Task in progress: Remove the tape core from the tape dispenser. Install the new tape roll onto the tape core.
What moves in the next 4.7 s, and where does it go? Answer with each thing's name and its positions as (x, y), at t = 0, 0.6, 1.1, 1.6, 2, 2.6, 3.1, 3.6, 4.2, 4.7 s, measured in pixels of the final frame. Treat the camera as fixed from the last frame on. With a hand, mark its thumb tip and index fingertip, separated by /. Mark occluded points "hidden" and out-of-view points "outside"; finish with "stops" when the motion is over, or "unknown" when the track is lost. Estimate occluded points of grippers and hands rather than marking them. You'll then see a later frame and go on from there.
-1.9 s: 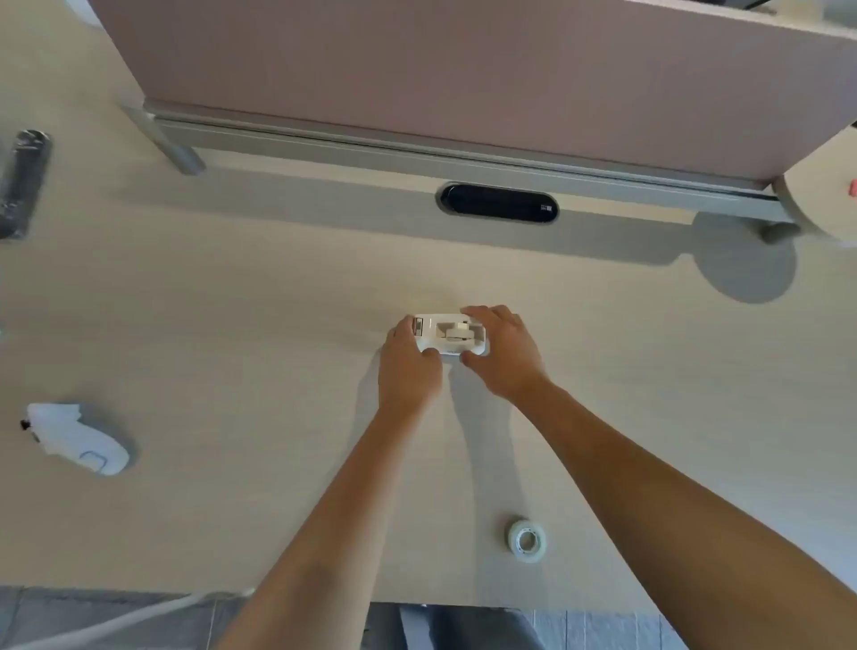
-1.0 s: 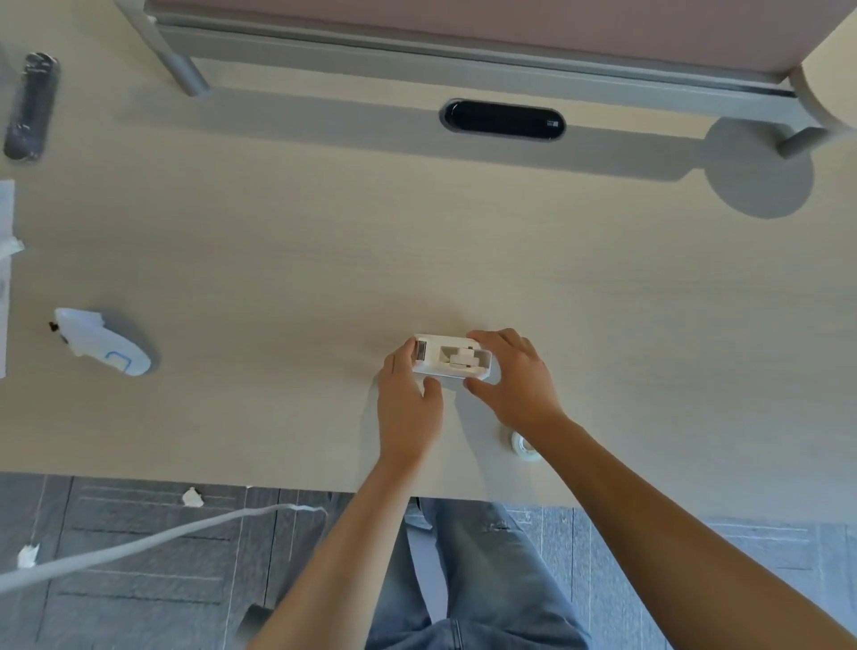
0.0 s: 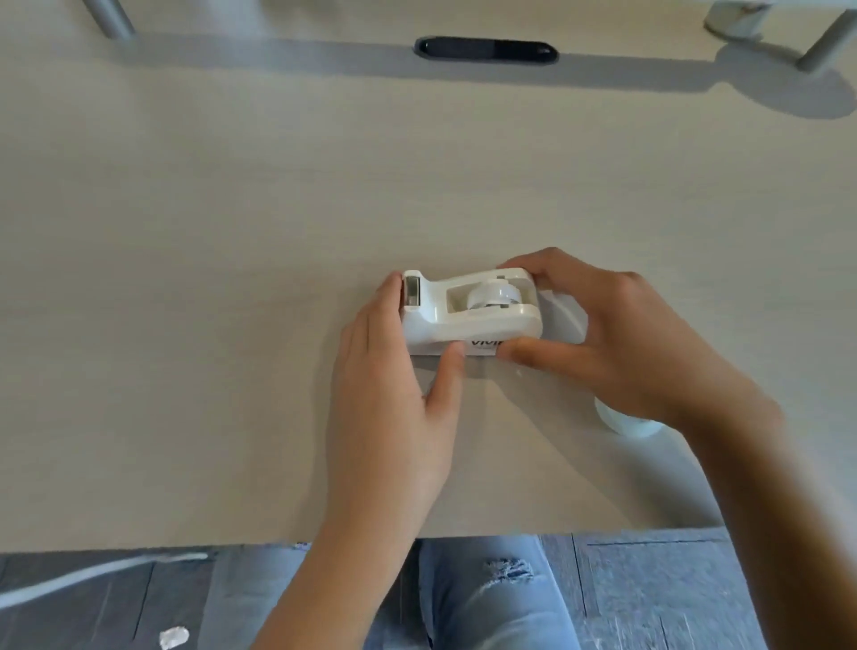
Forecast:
white tape dispenser: (470, 315) (470, 344) stops
small white tape core: (494, 298) (494, 298) (491, 304) (495, 297) (514, 289) (600, 325) (649, 371) (677, 393) (667, 391) (654, 404)
empty white tape ring: (494, 292) (494, 292) (485, 289) (493, 287) (514, 285) (599, 331) (659, 386) (700, 424) (695, 433) (679, 449)
left hand: (452, 341)/(395, 275) (455, 428)/(452, 353) (462, 420)/(444, 346) (465, 420)/(445, 343) (468, 420)/(446, 347) (608, 396)/(596, 354) (649, 421)/(666, 404) (702, 451)/(720, 472) (680, 437)/(693, 450) (668, 441)/(677, 465)
right hand: (507, 351)/(502, 284) (570, 339)/(536, 301) (498, 331)/(490, 316) (526, 323)/(518, 320) (547, 304)/(542, 304) (663, 357)/(631, 362) (757, 475)/(703, 426) (815, 512)/(734, 450) (795, 510)/(723, 454) (694, 474)/(711, 433)

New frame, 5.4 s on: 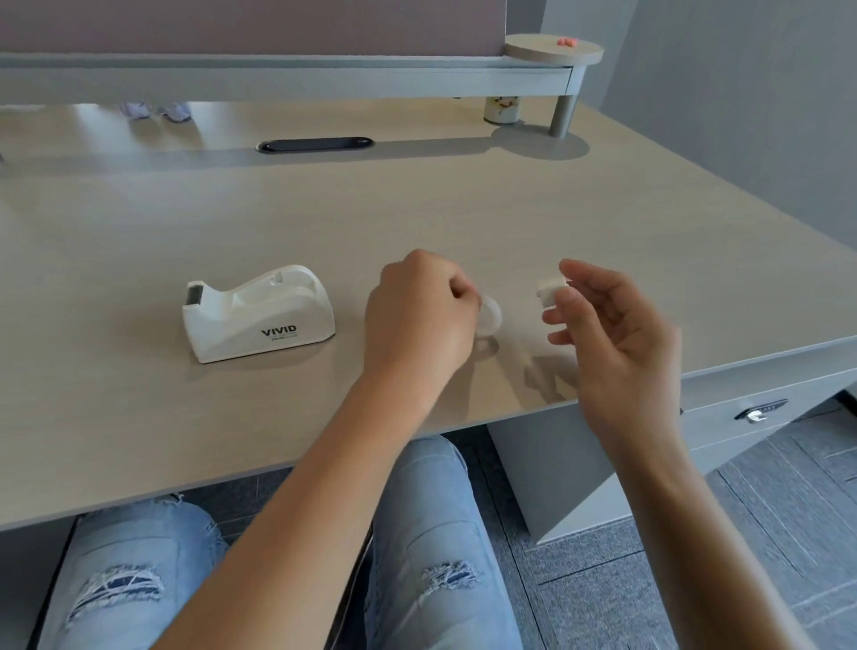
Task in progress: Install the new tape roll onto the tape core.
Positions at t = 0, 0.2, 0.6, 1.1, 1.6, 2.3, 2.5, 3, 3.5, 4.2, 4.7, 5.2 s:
small white tape core: (550, 292) (552, 295) (529, 307) (475, 339) (476, 359) (399, 351) (374, 349) (344, 348) (342, 340) (335, 348) (335, 352) (307, 360)
clear tape roll: hidden hidden hidden (416, 358) (393, 409) (364, 351) (357, 348) (331, 345) (332, 335) (327, 343) (330, 347) (321, 354)
left hand: (463, 294)/(476, 302) (473, 292)/(489, 305) (416, 329)/(429, 314) (401, 410)/(415, 361) (386, 424)/(385, 407) (371, 384)/(367, 345) (364, 377)/(359, 337) (336, 378)/(332, 336) (332, 374)/(328, 329) (330, 378)/(329, 338) (329, 384)/(328, 341) (309, 380)/(311, 352)
right hand: (569, 291)/(564, 270) (570, 295)/(564, 279) (550, 305)/(539, 292) (497, 334)/(486, 322) (496, 356)/(484, 344) (408, 377)/(407, 336) (396, 362)/(384, 336) (362, 358)/(357, 331) (363, 348)/(356, 328) (359, 348)/(352, 324) (360, 349)/(350, 330) (348, 368)/(339, 352)

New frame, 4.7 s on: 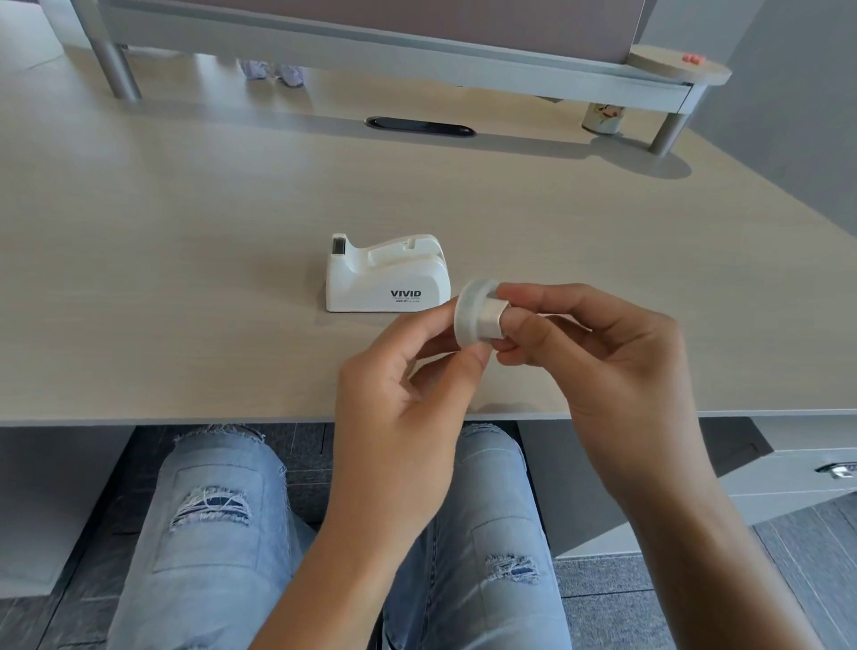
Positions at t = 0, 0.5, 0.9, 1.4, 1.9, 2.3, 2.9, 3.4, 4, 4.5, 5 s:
small white tape core: (491, 319) (475, 321) (478, 323) (474, 324) (472, 326) (475, 329) (484, 337) (474, 312) (466, 312) (446, 292) (427, 290)
clear tape roll: (477, 315) (475, 318) (478, 323) (476, 327) (473, 328) (475, 332) (483, 337) (478, 304) (465, 312) (446, 292) (427, 290)
left hand: (480, 348)/(491, 308) (485, 339)/(480, 314) (476, 338)/(473, 321) (470, 334)/(468, 315) (466, 333)/(466, 314) (470, 337)/(468, 321) (477, 344)/(478, 331) (428, 332)/(465, 311) (457, 321)/(457, 295) (435, 302)/(434, 278) (409, 296)/(427, 283)
right hand: (515, 321)/(512, 300) (514, 335)/(497, 319) (508, 336)/(494, 314) (500, 333)/(489, 314) (494, 332)/(486, 316) (494, 332)/(485, 319) (506, 340)/(485, 327) (495, 313)/(488, 298) (480, 324)/(470, 308) (454, 293)/(446, 283) (442, 296)/(429, 280)

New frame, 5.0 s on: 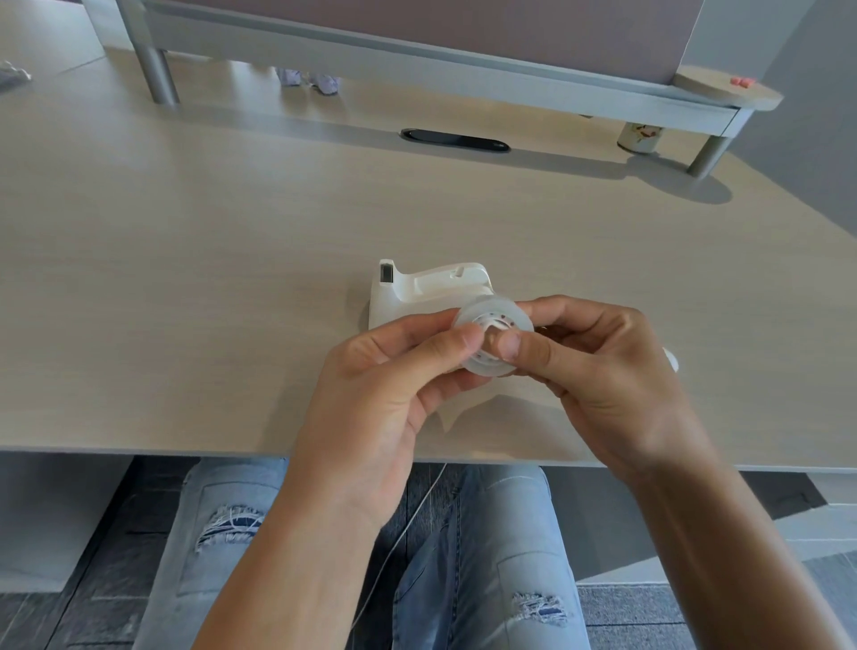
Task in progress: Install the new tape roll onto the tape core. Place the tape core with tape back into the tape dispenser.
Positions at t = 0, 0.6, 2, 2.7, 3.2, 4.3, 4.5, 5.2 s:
white tape dispenser: (426, 293) (438, 308) (438, 311) (438, 310) (436, 309) (437, 312) (437, 311) (456, 317)
small white tape core: (493, 335) (488, 259) hidden hidden (464, 277) (453, 285) (455, 284) (460, 283)
clear tape roll: (493, 335) (488, 256) (451, 274) (447, 274) (460, 269) (450, 276) stops
left hand: (475, 342)/(491, 327) (439, 317)/(367, 253) (417, 311)/(385, 266) (415, 311)/(384, 264) (414, 311)/(385, 262) (417, 312)/(383, 263) (417, 312)/(382, 260) (436, 307)/(429, 275)
right hand: (511, 345)/(494, 323) (492, 262)/(494, 247) (462, 274)/(445, 270) (454, 274)/(443, 272) (467, 271)/(455, 263) (474, 282)/(465, 266) (477, 280)/(471, 269) (484, 281)/(480, 270)

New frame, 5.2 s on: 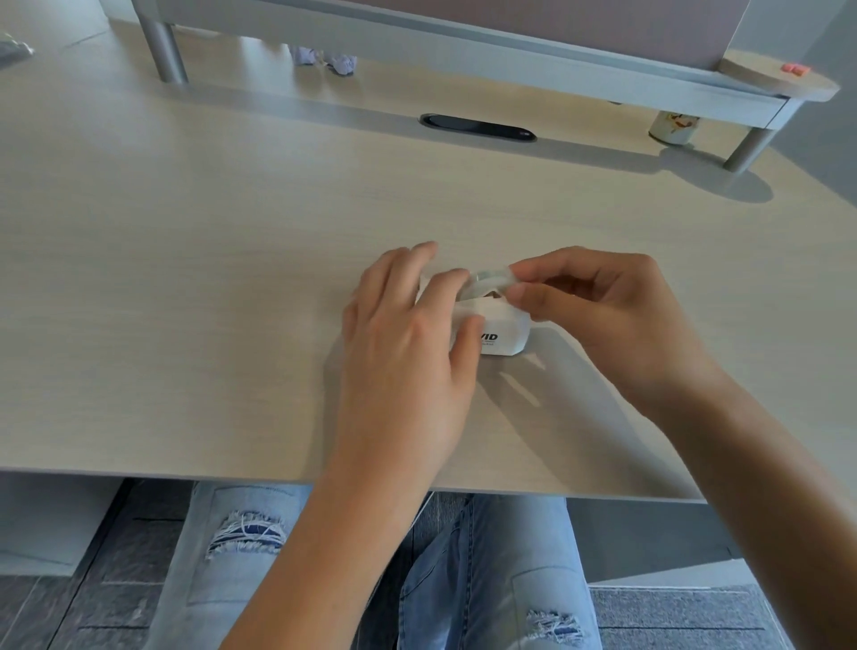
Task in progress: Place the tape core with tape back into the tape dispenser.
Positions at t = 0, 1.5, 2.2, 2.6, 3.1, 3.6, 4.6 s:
white tape dispenser: (482, 326) (468, 319) (490, 326) (490, 326) (490, 326) (459, 323) (452, 324)
clear tape roll: (487, 284) (477, 285) (486, 285) (499, 283) (510, 283) (494, 287) hidden
left hand: (466, 320)/(457, 283) (456, 318)/(401, 235) (474, 292)/(472, 272) (494, 261)/(496, 269) (485, 249)/(490, 262) (393, 250)/(407, 260) (324, 280)/(338, 283)
right hand: (519, 292)/(515, 279) (501, 286)/(491, 274) (511, 290)/(509, 250) (505, 287)/(509, 250) (506, 291)/(509, 251) (478, 287)/(476, 251) (407, 262)/(429, 258)

